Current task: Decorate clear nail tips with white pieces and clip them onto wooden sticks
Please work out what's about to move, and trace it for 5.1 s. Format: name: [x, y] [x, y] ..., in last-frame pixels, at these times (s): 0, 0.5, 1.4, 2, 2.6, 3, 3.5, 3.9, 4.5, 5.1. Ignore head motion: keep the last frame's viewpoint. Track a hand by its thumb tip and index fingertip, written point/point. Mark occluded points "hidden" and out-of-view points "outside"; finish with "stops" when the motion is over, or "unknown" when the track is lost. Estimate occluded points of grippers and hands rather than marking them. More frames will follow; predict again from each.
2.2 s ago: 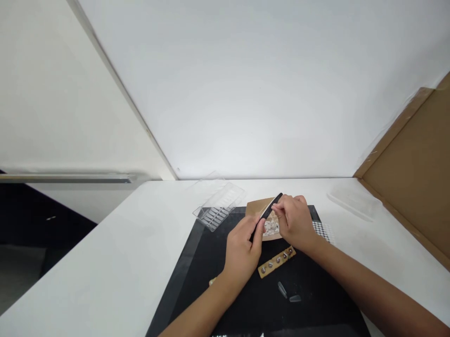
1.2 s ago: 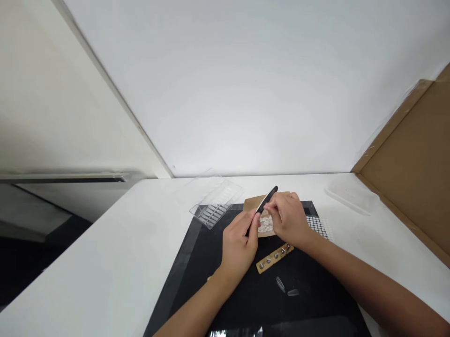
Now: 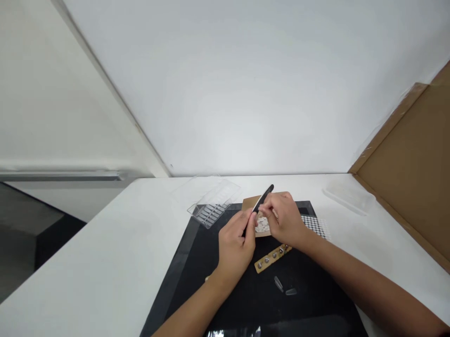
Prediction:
black nail file: [259, 205] [258, 206] [259, 201] [245, 199] [243, 201] stops
clear nail tip: [260, 207] [260, 205] [260, 201] [267, 194] [277, 220] [276, 246] [281, 248] [282, 249] [275, 253] [261, 263]
left hand: [255, 215]/[262, 219] [256, 215]/[263, 221] [254, 215]/[261, 217] [241, 207]/[242, 205] [239, 208]/[235, 210] [277, 235]/[278, 242] [282, 246]/[279, 238] [283, 252]/[277, 237] [281, 258]/[269, 236] [256, 217]/[253, 221]
right hand: [264, 202]/[268, 210] [263, 201]/[267, 209] [263, 200]/[268, 208] [271, 193]/[274, 200] [281, 218]/[285, 226] [282, 245]/[282, 254] [284, 246]/[289, 260] [283, 248]/[289, 259] [274, 260]/[278, 252] [258, 273]/[260, 259]

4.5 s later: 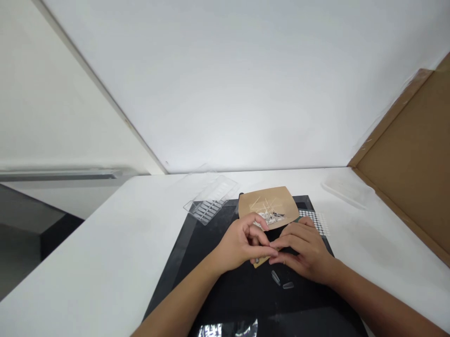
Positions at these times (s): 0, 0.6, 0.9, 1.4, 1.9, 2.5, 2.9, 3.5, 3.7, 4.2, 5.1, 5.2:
clear nail tip: [271, 250] [258, 259] stops
left hand: [277, 254]/[266, 232] [252, 214]/[249, 218] [246, 212]/[244, 218] [252, 223]/[250, 227] [253, 224]/[250, 228] [252, 225]/[250, 229] [253, 224]/[251, 228] [252, 224]/[251, 228] [250, 222]/[249, 228] [249, 220]/[248, 227] [231, 206]/[229, 211] [231, 206]/[229, 212]
right hand: [270, 256]/[274, 249] [255, 269]/[257, 255] [252, 268]/[255, 254] [251, 268]/[256, 253] [252, 270]/[257, 254] [252, 276]/[255, 256] [254, 272]/[261, 266] [254, 266]/[257, 262] [254, 268]/[259, 264] [265, 282]/[275, 275] [277, 281]/[269, 281] [277, 282]/[268, 281]

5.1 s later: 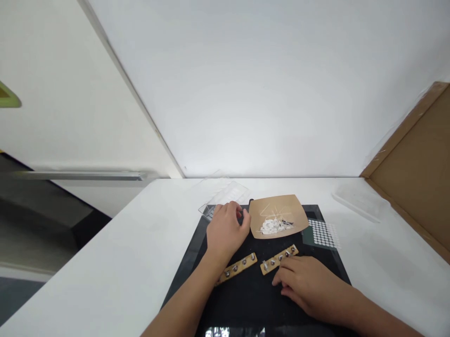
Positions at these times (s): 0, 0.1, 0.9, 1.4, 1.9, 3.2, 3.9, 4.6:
black nail file: [250, 204] [250, 204] [250, 204] [250, 204] [249, 218] [286, 214] [285, 218] [283, 209]
left hand: [243, 211]/[241, 216] [243, 211]/[241, 216] [241, 211]/[239, 216] [238, 222]/[233, 230] [241, 230]/[237, 237] [284, 243]/[290, 234] [286, 245]/[289, 241] [272, 227]/[277, 211]
right hand: [286, 290]/[277, 289] [286, 291]/[277, 289] [287, 295]/[286, 292] [287, 301]/[289, 292] [286, 297]/[285, 289] [290, 234]/[295, 234] [287, 240]/[292, 238] [294, 232]/[296, 240]

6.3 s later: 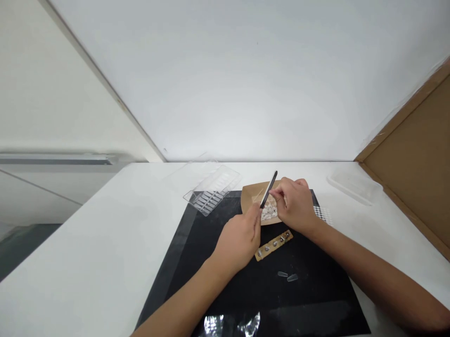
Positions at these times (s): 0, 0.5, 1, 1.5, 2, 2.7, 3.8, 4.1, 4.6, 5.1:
black nail file: [268, 192] [270, 191] [269, 191] [267, 190] [266, 188] [268, 188] [247, 186] stops
clear nail tip: [270, 193] [270, 193] [271, 190] [269, 194] [265, 198] [267, 197] [281, 230] [284, 232] [286, 237] [283, 236]
left hand: [260, 214]/[262, 215] [259, 214]/[262, 216] [259, 215]/[261, 216] [259, 213]/[262, 218] [258, 212]/[262, 217] [255, 211]/[258, 212] [280, 228]/[281, 230] [283, 233]/[285, 231] [287, 241]/[287, 232] [287, 242]/[282, 236]
right hand: [273, 194]/[277, 203] [273, 193]/[278, 203] [272, 194]/[278, 203] [272, 196]/[276, 206] [268, 200]/[273, 210] [270, 193]/[276, 203] [286, 228]/[293, 239] [287, 232]/[295, 244] [286, 238]/[296, 251] [279, 237]/[287, 233]

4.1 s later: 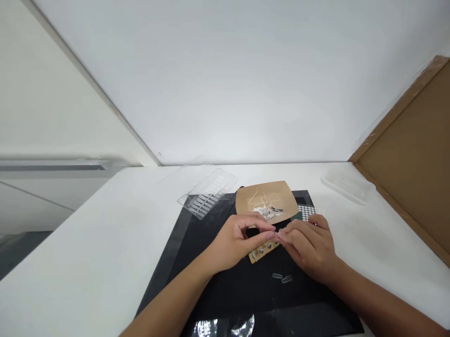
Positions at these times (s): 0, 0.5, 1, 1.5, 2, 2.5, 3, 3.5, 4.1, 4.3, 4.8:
clear nail tip: [276, 233] [278, 238] [275, 237] [271, 240] [262, 249] [262, 249] [261, 250] [260, 250] stops
wooden stick with metal holders: [266, 249] [266, 249] [266, 249] [266, 249] [266, 249] [266, 249] [266, 249] [266, 249] [266, 249] [266, 249] [249, 258]
left hand: [275, 234]/[277, 232] [278, 242]/[279, 233] [278, 243]/[274, 237] [273, 234]/[262, 230] [255, 212]/[249, 224] stops
right hand: [279, 234]/[287, 245] [278, 239]/[288, 252] [272, 238]/[279, 234] [268, 244]/[273, 238] [261, 252]/[261, 243] [259, 259]/[261, 246] [258, 256]/[259, 247] [259, 255]/[263, 249] [260, 249]/[269, 251] [260, 249]/[266, 252] [260, 254]/[267, 263]

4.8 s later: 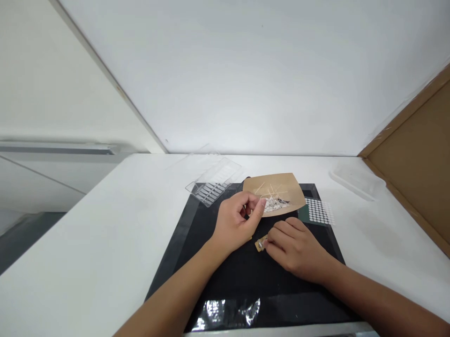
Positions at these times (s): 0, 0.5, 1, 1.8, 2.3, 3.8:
clear nail tip: [266, 241] [267, 232] hidden hidden hidden hidden
wooden stick with metal holders: [263, 243] [264, 233] stops
left hand: [263, 200]/[257, 213] [263, 206]/[261, 214] [263, 211]/[263, 214] [262, 209]/[262, 215] stops
right hand: [267, 242]/[274, 251] [271, 235]/[273, 243] [268, 229]/[271, 231] [269, 232]/[276, 234] [273, 234]/[268, 232] [272, 233]/[273, 232]

